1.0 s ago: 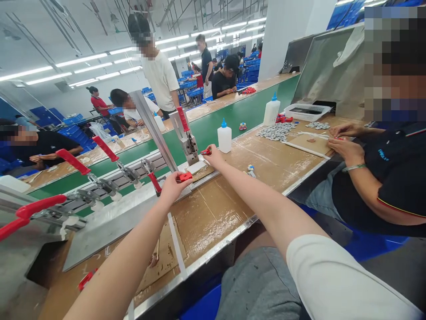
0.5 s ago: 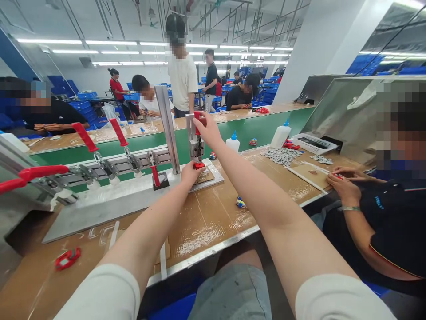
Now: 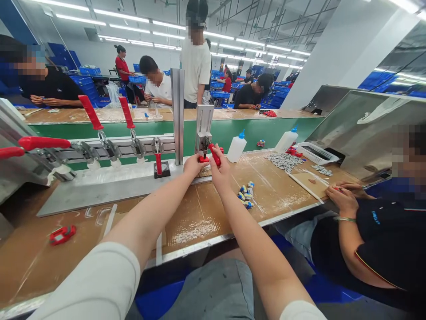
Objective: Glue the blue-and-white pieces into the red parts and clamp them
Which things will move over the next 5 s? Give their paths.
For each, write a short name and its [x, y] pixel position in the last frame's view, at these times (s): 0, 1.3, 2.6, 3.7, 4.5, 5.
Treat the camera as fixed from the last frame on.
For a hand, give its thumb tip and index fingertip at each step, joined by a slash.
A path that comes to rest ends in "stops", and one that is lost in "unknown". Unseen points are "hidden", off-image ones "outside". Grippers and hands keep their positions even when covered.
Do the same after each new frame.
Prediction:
red plastic part: [63, 235] [63, 235] [134, 201] [130, 198] [136, 191] [137, 186]
blue-and-white piece: hidden hidden hidden hidden [237, 198] [155, 177]
glue swab stick: hidden [138, 225] [149, 195] [129, 232] stops
left hand: [208, 163]/[203, 159] [63, 234]/[57, 227] [143, 207]/[146, 199] [141, 202]/[142, 192] [143, 197]/[142, 187] [145, 190]/[147, 175]
right hand: [211, 158]/[211, 147] [138, 214]/[157, 218] [147, 189]/[158, 197] [128, 230]/[144, 229] [232, 201]/[235, 198] [154, 177]/[155, 175]

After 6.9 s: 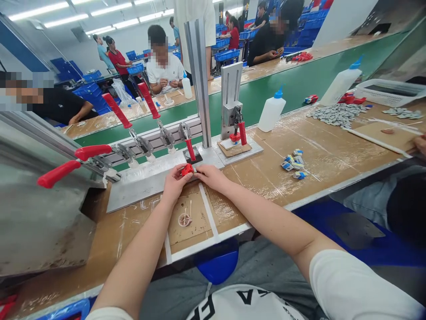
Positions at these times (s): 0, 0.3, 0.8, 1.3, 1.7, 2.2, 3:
red plastic part: [188, 170] [181, 162] [189, 152] stops
red toggle clamp handle: [190, 150] [190, 150] [190, 139] [192, 142] stops
left hand: [193, 174]/[188, 166] [190, 166]/[183, 161] [196, 155]/[191, 152] [196, 152]/[191, 148] stops
right hand: [193, 175]/[195, 177] [194, 152]/[199, 156] [185, 142]/[180, 133] [199, 161]/[196, 159] [199, 170]/[195, 164] [192, 167]/[188, 153] [194, 167]/[188, 153]

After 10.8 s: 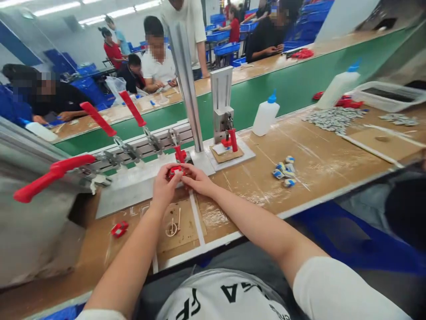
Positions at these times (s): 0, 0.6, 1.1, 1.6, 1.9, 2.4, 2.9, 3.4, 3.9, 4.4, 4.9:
red plastic part: [176, 171] [189, 165] [194, 168] [188, 164] [186, 162] [188, 163] [186, 165] [183, 164] [161, 182] [184, 183] [178, 189]
blue-and-white piece: hidden hidden hidden hidden hidden hidden hidden hidden hidden [273, 167] [214, 178]
left hand: [180, 172]/[178, 165] [193, 171]/[189, 163] [198, 172]/[192, 163] [189, 169]/[186, 160] [187, 166]/[185, 159] [188, 165]/[188, 158] [185, 167]/[188, 161] [188, 168]/[190, 158] [166, 184]/[157, 173] [189, 191]/[185, 175] [184, 197]/[182, 181]
right hand: [180, 175]/[176, 165] [190, 160]/[182, 160] [194, 153]/[185, 159] [193, 164]/[184, 151] [192, 164]/[181, 152] [192, 164]/[180, 151] [187, 166]/[178, 152] [183, 162]/[177, 157] [209, 166]/[207, 171] [267, 172]/[266, 168] [214, 184]/[210, 177]

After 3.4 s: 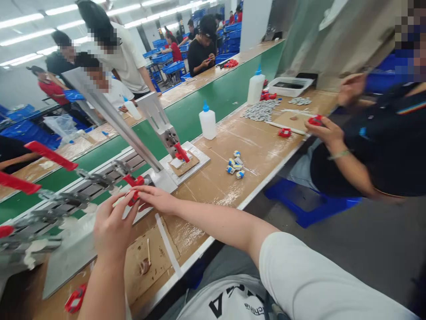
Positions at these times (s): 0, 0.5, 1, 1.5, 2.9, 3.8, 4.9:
red plastic part: [133, 197] [114, 224] [139, 217] [136, 225] [126, 232] [133, 237] [134, 237]
blue-and-white piece: hidden hidden [224, 169] [174, 198] [188, 198] stops
glue swab stick: hidden hidden hidden hidden [140, 268] [133, 229] [136, 227]
left hand: [137, 201]/[136, 190] [120, 224]/[108, 216] [142, 224]/[141, 207] [141, 232]/[141, 213] [130, 235]/[130, 222] [131, 226]/[132, 233] [132, 225]/[133, 232]
right hand: [134, 195]/[128, 191] [160, 191]/[162, 194] [220, 175]/[220, 172] [173, 205]/[170, 198] [141, 266]/[150, 259] [132, 222]/[147, 229] [136, 219]/[150, 225]

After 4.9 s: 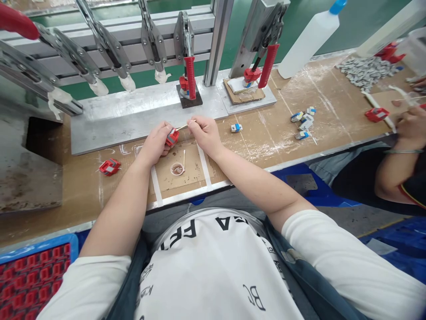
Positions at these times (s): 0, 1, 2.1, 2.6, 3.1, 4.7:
red plastic part: [252, 75] [252, 75] [252, 75] [252, 75] [252, 75] [255, 64]
red plastic part: [172, 138] [161, 131] [199, 146] [218, 157] [225, 172] [247, 66]
blue-and-white piece: [236, 128] [236, 128] [235, 144] [251, 160] [235, 169] hidden
glue swab stick: [182, 127] [178, 167] hidden hidden hidden hidden
left hand: [175, 124]/[170, 133] [164, 118]/[163, 127] [208, 161]/[200, 135] [230, 161]/[218, 146] [238, 156]/[226, 167] [261, 73]/[248, 64]
right hand: [186, 118]/[195, 134] [174, 164]/[188, 166] [239, 159]/[228, 140] [250, 170]/[246, 153] [252, 177]/[237, 181] [243, 65]/[246, 73]

